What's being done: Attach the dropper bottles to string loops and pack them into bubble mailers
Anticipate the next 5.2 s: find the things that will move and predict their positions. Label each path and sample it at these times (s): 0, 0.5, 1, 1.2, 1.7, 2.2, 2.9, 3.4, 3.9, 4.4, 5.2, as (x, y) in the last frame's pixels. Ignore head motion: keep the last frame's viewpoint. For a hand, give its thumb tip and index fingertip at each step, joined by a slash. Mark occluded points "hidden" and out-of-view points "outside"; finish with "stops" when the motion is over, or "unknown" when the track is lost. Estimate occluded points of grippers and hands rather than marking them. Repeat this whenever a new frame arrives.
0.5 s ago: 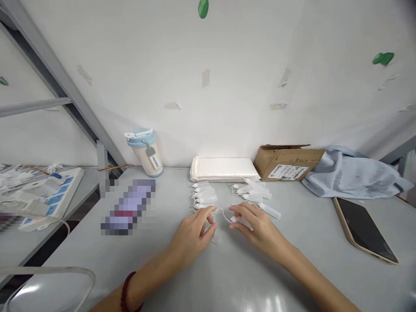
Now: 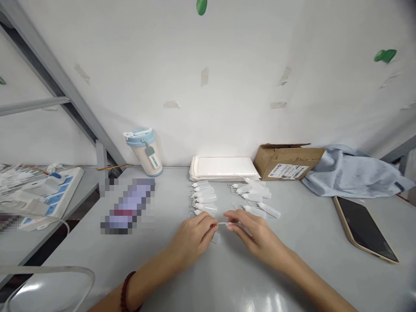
translucent dropper bottle with white cap: (242, 228) (240, 232) (240, 233) (239, 233) (239, 235) (238, 236) (238, 237) (232, 238) (209, 213) (210, 218) (208, 215)
translucent dropper bottle with white cap: hidden hidden hidden hidden hidden (264, 234) (264, 234) (264, 234) (264, 234) (262, 232) (236, 229)
left hand: (214, 226)/(218, 228) (218, 226)/(217, 234) (220, 226)/(221, 238) (220, 228)/(221, 238) (221, 230)/(221, 240) (223, 233)/(223, 243) (223, 235)/(222, 246) (215, 235)/(214, 245) (198, 214)/(197, 222) (198, 211)/(197, 218) (211, 220)/(216, 210)
right hand: (232, 225)/(223, 217) (232, 219)/(225, 215) (233, 219)/(225, 217) (232, 219)/(224, 218) (231, 219)/(225, 222) (232, 215)/(225, 220) (231, 217)/(224, 221) (226, 223)/(221, 225) (245, 215)/(248, 218) (259, 238)/(262, 233) (228, 230)/(226, 229)

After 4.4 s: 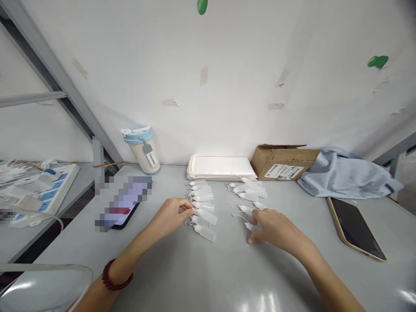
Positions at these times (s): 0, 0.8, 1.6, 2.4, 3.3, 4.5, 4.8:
translucent dropper bottle with white cap: (257, 230) (231, 225) (229, 222) (229, 224) (226, 231) (222, 228) (216, 219)
left hand: (194, 209)/(194, 216) (207, 218)/(212, 209) (212, 220)/(218, 224) (211, 220)/(216, 228) (210, 228)/(212, 243) (211, 225)/(216, 230) (203, 215)/(205, 220)
right hand: (254, 236)/(257, 231) (224, 228)/(222, 227) (227, 222)/(217, 223) (227, 224)/(216, 225) (225, 233)/(218, 238) (224, 234)/(214, 225) (228, 229)/(222, 220)

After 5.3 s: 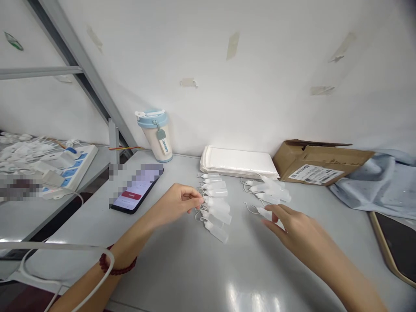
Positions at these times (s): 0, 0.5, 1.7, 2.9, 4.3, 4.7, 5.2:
translucent dropper bottle with white cap: (218, 206) (225, 211) stops
translucent dropper bottle with white cap: (268, 215) (268, 222) (255, 223) (248, 237) (245, 239) stops
left hand: (203, 199)/(200, 209) (201, 194)/(197, 204) (219, 213)/(224, 211) (225, 223)/(228, 238) (224, 228)/(226, 233) (225, 228)/(224, 238) (224, 224)/(222, 234)
right hand: (266, 219)/(267, 215) (268, 225)/(270, 225) (254, 228)/(247, 218) (249, 242)/(241, 237) (241, 242)/(235, 234) stops

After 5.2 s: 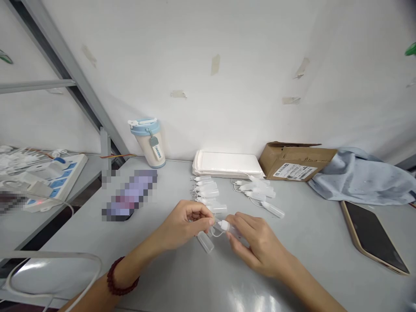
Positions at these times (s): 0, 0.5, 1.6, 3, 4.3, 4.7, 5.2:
translucent dropper bottle with white cap: (234, 231) (234, 231) (217, 226) stops
translucent dropper bottle with white cap: (255, 195) (255, 195) (256, 196) (245, 198) (237, 212) (236, 215) (235, 220)
left hand: (214, 219)/(213, 228) (213, 220)/(212, 229) (196, 192)/(194, 194) (203, 200)/(204, 201) (209, 202)/(209, 215) (214, 210)/(217, 220) (215, 213)/(217, 226)
right hand: (231, 233)/(225, 228) (232, 236)/(224, 230) (258, 197)/(251, 193) (247, 203)/(240, 194) (240, 213)/(231, 208) (238, 215)/(229, 211) (238, 218)/(228, 216)

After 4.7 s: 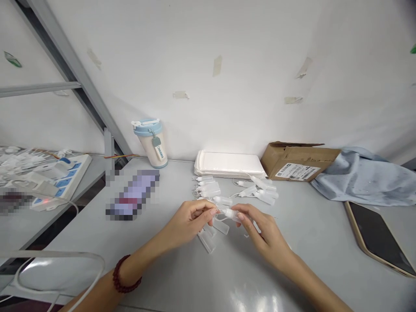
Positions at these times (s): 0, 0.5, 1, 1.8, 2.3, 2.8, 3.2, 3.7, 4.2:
translucent dropper bottle with white cap: hidden hidden hidden hidden hidden hidden (276, 244) (266, 227) (242, 226)
translucent dropper bottle with white cap: (238, 216) (237, 221) (236, 226) (235, 232) (236, 223) (234, 223) (216, 217) (225, 218) hidden
left hand: (216, 210)/(219, 221) (217, 213)/(219, 226) (218, 223)/(218, 235) (219, 230)/(219, 240) (218, 218)/(217, 223) (217, 220)/(218, 228) (205, 214)/(196, 228) (208, 201)/(201, 217) (217, 212)/(220, 218)
right hand: (241, 216)/(231, 212) (240, 219)/(230, 216) (238, 222)/(228, 223) (236, 227)/(225, 227) (237, 222)/(228, 217) (234, 225)/(225, 219) (254, 221)/(258, 218) (264, 230)/(262, 229) (237, 229)/(233, 221)

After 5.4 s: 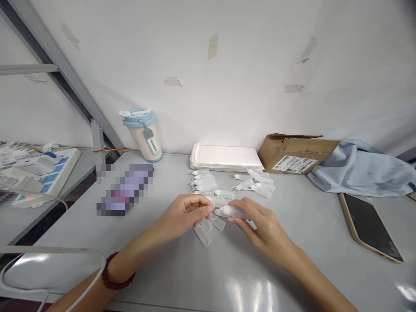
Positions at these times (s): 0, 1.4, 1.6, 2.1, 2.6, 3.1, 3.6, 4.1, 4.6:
translucent dropper bottle with white cap: (235, 211) (237, 214) (238, 215) (237, 217) (232, 220) (235, 215) (232, 219) (213, 188) (214, 193)
left hand: (213, 207)/(213, 217) (215, 211)/(215, 219) (217, 214)/(216, 221) (216, 214)/(216, 223) (217, 218)/(215, 226) (212, 207)/(216, 222) (218, 219)/(214, 226) (203, 191)/(200, 196) (193, 181)/(189, 182)
right hand: (234, 217)/(227, 207) (238, 219)/(230, 210) (238, 221)/(229, 212) (237, 221)/(228, 213) (233, 224)/(223, 217) (234, 218)/(226, 210) (230, 222)/(221, 215) (257, 188)/(252, 183) (260, 194)/(256, 192)

